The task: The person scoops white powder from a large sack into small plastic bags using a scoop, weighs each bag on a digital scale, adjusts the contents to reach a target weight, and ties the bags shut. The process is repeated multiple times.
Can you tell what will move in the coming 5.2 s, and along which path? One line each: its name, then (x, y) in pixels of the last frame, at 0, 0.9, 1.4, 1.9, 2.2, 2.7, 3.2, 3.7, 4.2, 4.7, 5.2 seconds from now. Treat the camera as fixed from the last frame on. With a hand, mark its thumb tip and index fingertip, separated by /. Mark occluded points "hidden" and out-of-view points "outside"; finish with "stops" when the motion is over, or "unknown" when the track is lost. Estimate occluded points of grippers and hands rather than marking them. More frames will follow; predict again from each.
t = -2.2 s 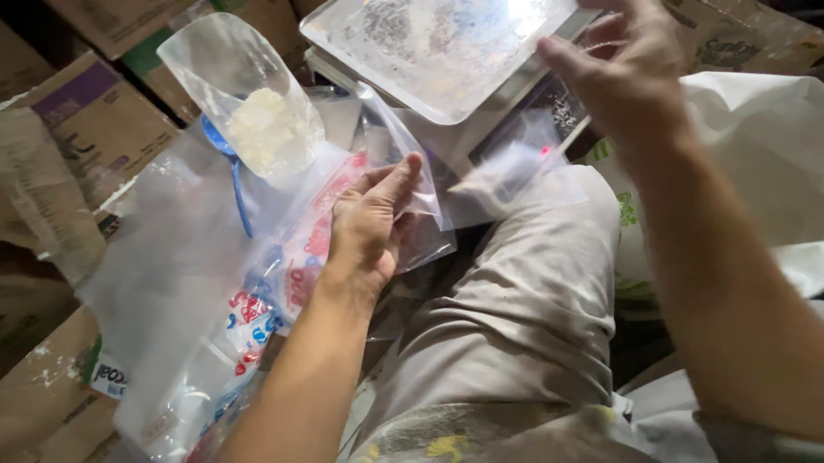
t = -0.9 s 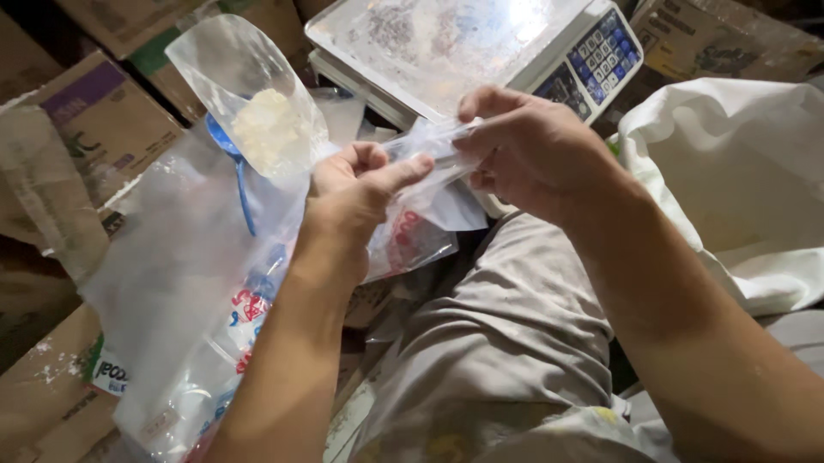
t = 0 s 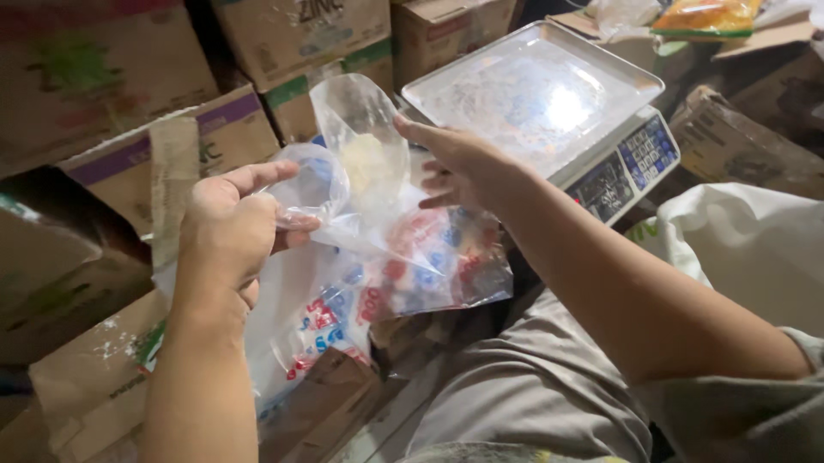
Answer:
small clear plastic bag: (315, 199) (271, 205) (362, 181) (406, 180) (423, 188) (437, 187) (445, 181) (618, 112) (745, 155) (694, 164) (685, 163)
translucent plastic scoop: (363, 139) (386, 148) (387, 81) (428, 79) (445, 35) (507, 63) (675, 135) (753, 275) hidden hidden hidden
left hand: (273, 211)/(294, 169) (236, 217)/(243, 173) (340, 139)/(353, 137) (390, 140)/(417, 108) (412, 134)/(440, 86) (451, 99)/(468, 97) (451, 141)/(453, 97) (611, 73)/(621, 18) (726, 145)/(739, 102) (679, 166)/(689, 130) (674, 167)/(676, 132)
right hand: (398, 122)/(418, 134) (412, 162)/(426, 142) (406, 54)/(435, 7) (417, 74)/(419, 0) (427, 87)/(418, 4) (477, 108)/(481, 32) (692, 117)/(713, 95) (727, 270)/(768, 248) (665, 305)/(707, 272) (666, 315)/(686, 293) (638, 322)/(653, 305)

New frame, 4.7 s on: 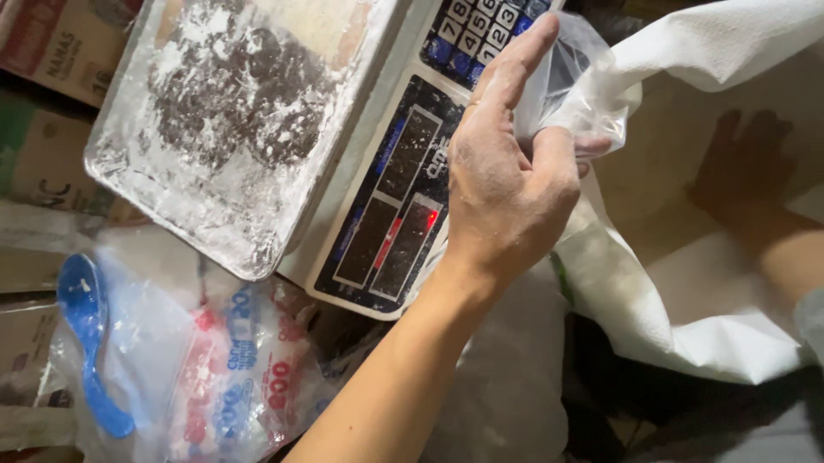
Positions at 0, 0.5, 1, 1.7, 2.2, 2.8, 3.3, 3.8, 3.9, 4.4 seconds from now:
small clear plastic bag: (579, 109) (564, 107) (575, 122) (580, 165) (614, 185) (612, 195) (641, 215) (623, 211) (639, 212) (698, 252)
translucent plastic scoop: hidden hidden hidden (654, 211) (747, 185) (744, 215) (743, 199) (804, 194) outside outside
left hand: (548, 132)/(553, 16) (540, 134)/(532, 28) (539, 157)/(536, 43) (533, 188)/(538, 71) (605, 182)/(633, 75) (586, 210)/(613, 98) (621, 237)/(644, 120) (614, 223)/(632, 111) (624, 223)/(647, 109) (713, 259)/(771, 134)
right hand: (705, 161)/(735, 115) (662, 189)/(685, 150) (627, 209)/(640, 181) (689, 203)/(679, 188) outside outside/(791, 194) outside/(804, 175) outside outside outside

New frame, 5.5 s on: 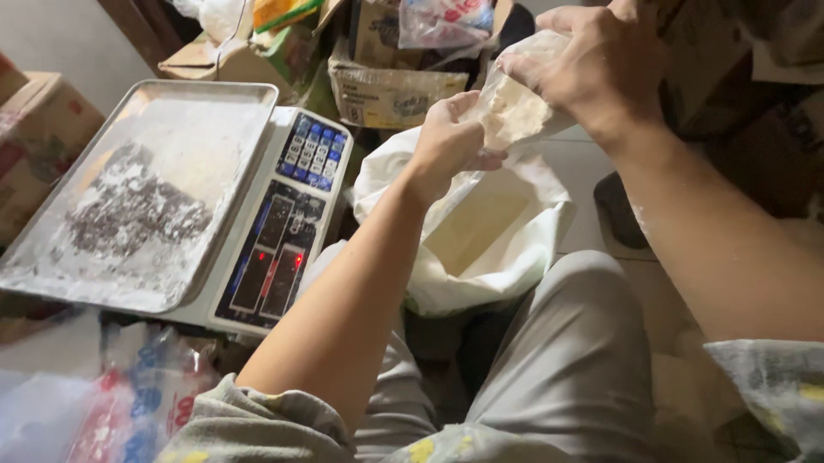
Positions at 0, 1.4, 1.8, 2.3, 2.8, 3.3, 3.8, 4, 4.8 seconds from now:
small clear plastic bag: (474, 174) (457, 217) (453, 230) (452, 233) (457, 224) (463, 219) (457, 215) (458, 217) (411, 162)
translucent plastic scoop: (521, 93) (468, 110) (456, 132) (456, 133) (461, 122) (456, 116) (452, 106) (448, 107) (497, 140)
left hand: (479, 137)/(491, 95) (441, 184)/(443, 135) (436, 200)/(431, 154) (433, 203)/(427, 157) (441, 191)/(433, 146) (442, 188)/(436, 145) (437, 183)/(435, 140) (436, 183)/(429, 142) (381, 140)/(375, 81)
right hand: (516, 68)/(551, 23) (447, 116)/(465, 61) (432, 141)/(446, 86) (431, 144)/(447, 89) (442, 137)/(451, 76) (447, 140)/(444, 77) (447, 137)/(439, 72) (446, 137)/(435, 71) (522, 114)/(551, 101)

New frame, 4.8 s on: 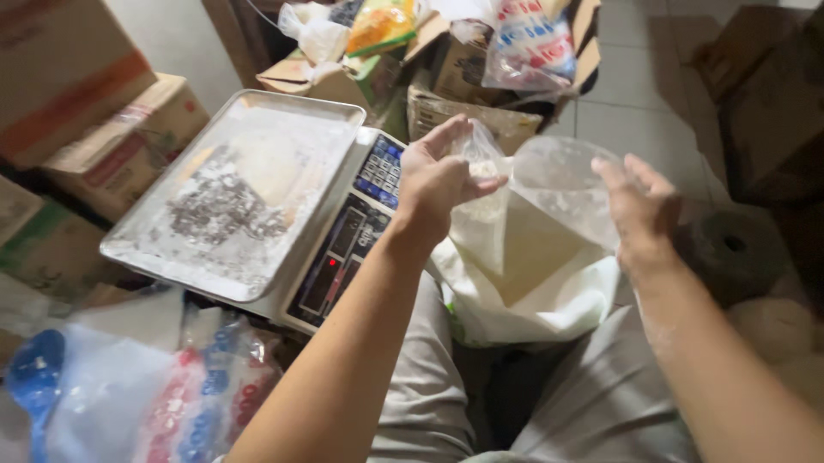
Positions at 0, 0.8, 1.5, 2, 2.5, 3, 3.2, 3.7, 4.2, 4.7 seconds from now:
small clear plastic bag: (482, 195) (280, 105) (278, 128) (281, 135) stops
translucent plastic scoop: (566, 186) (500, 214) (486, 199) (386, 208) (253, 268) outside outside outside outside (28, 377)
blue plastic spoon: (36, 388) (36, 388) (36, 388) (36, 388) (36, 388) (36, 388) (36, 388) (62, 407) (131, 377) (186, 290)
left hand: (463, 172)/(464, 117) (229, 45)/outside (206, 76)/(174, 53) (203, 178)/(214, 170) (154, 230)/(178, 243) outside outside outside outside outside
right hand: (599, 166)/(627, 157) (524, 197)/(536, 213) (519, 187)/(514, 191) (419, 187)/(418, 195) (285, 235)/(293, 246) (170, 333)/(180, 346) (130, 428)/(128, 413) (98, 457)/(113, 442) (194, 368)/(199, 357) (249, 291)/(252, 278)

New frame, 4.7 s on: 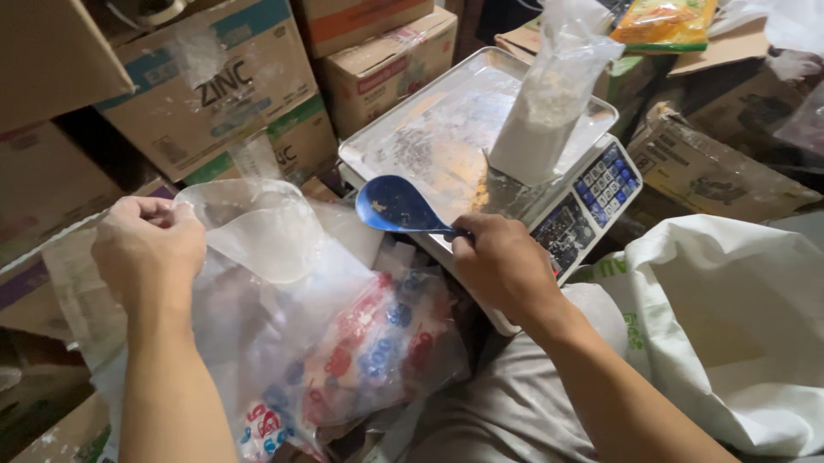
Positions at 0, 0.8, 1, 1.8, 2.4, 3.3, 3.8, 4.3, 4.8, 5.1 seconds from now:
translucent plastic scoop: (257, 229) (236, 231) stops
blue plastic spoon: (409, 213) (651, 10) (647, 16) (612, 39) (584, 71) (643, 79) (661, 76) (658, 73) (650, 71) (646, 73)
left hand: (181, 208)/(169, 214) (545, 114)/(505, 49) (572, 130)/(498, 59) (544, 36)/(513, 33) (491, 52)/(531, 64) (481, 63)/(522, 58) (429, 77)/(458, 71) (430, 84)/(461, 79) outside/(612, 6) outside/(620, 30)
right hand: (459, 239)/(455, 226) (704, 50)/(721, 48) (701, 31)/(728, 22) (699, 27)/(717, 12) (629, 55)/(660, 45) (705, 74)/(696, 97) (723, 81)/(708, 109) (716, 82)/(705, 109) (699, 73)/(696, 88) (695, 74)/(693, 92)

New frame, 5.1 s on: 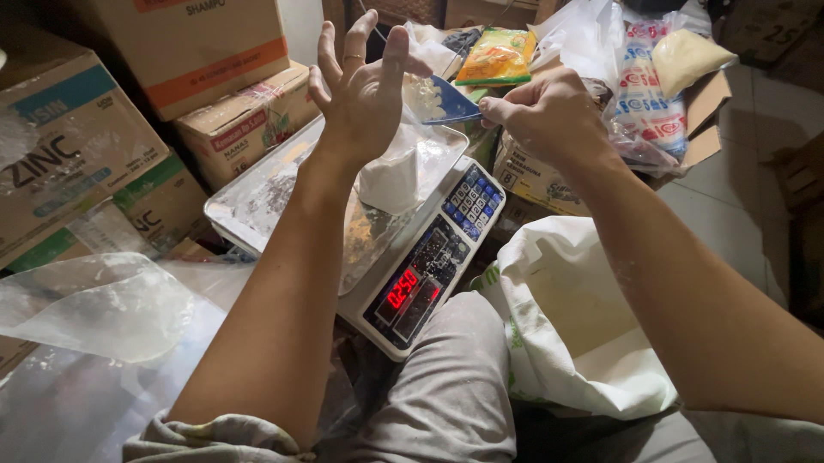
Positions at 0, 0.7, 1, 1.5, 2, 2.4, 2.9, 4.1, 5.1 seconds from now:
blue plastic spoon: (453, 105) (491, 136) (536, 175) (649, 252) (632, 289) (634, 287) (582, 256) (232, 271) (222, 294)
left hand: (402, 45)/(427, 74) (424, 123)/(431, 113) (469, 161)/(477, 156) (542, 211)/(553, 216) (587, 269)/(582, 269) (598, 305)/(591, 288) (536, 248)/(515, 230) (252, 251)/(225, 237) (314, 199)/(309, 190)
right hand: (486, 103)/(495, 117) (531, 143)/(527, 164) (571, 184)/(565, 203) (679, 270)/(675, 281) (652, 332)/(651, 316) (664, 323)/(653, 324) (618, 282)/(604, 299) (291, 311)/(284, 316) (399, 152)/(400, 121)

